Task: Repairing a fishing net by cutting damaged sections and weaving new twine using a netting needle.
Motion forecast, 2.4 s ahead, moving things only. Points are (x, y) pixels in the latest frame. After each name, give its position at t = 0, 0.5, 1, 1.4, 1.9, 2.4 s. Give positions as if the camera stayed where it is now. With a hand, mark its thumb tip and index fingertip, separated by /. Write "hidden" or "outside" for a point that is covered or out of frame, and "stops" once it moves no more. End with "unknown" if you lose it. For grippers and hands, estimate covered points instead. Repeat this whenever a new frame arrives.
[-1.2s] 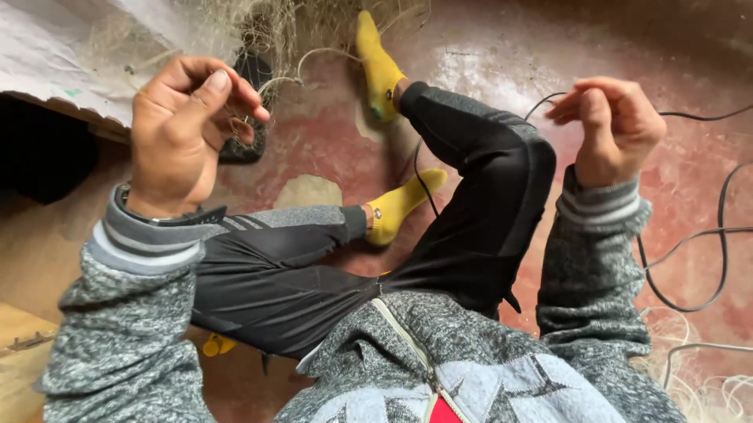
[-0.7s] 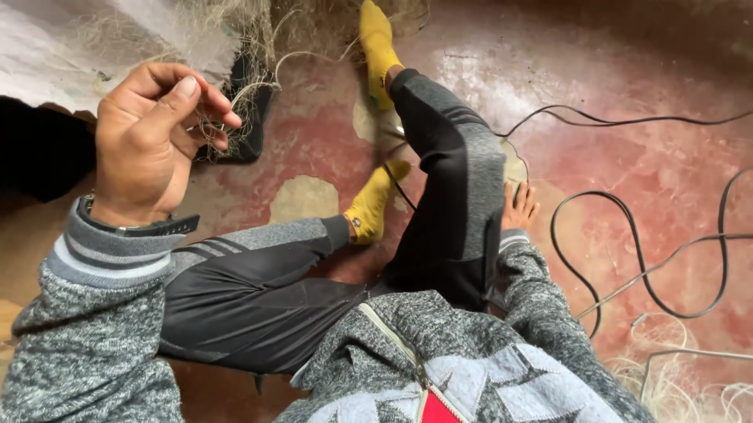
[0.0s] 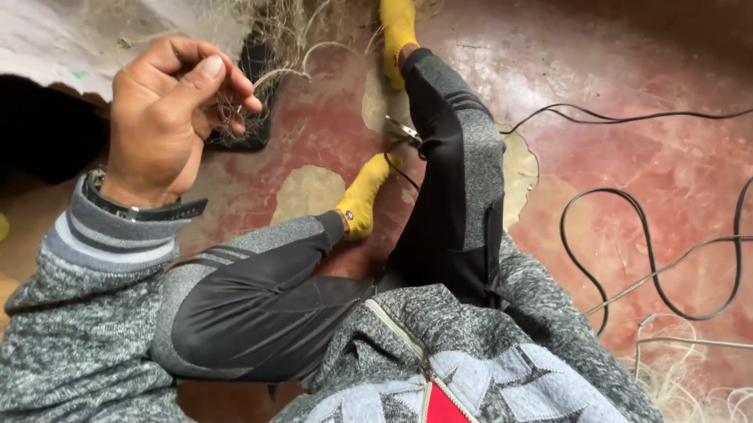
pale mesh fishing net: (268, 41) (268, 32) (272, 16) (300, 15) outside outside
orange netting needle: hidden hidden hidden hidden (600, 37) (379, 64)
left hand: (221, 61)/(222, 66) (226, 42)/(228, 50) (222, 51)/(223, 56) (198, 63)/(208, 88) (309, 80)/(318, 92) (366, 72)/(368, 70)
right hand: (486, 199)/(498, 190) (487, 232)/(494, 230) (489, 233)/(496, 237) (558, 225)/(551, 222) (601, 30)/(623, 23) (410, 56)/(417, 54)

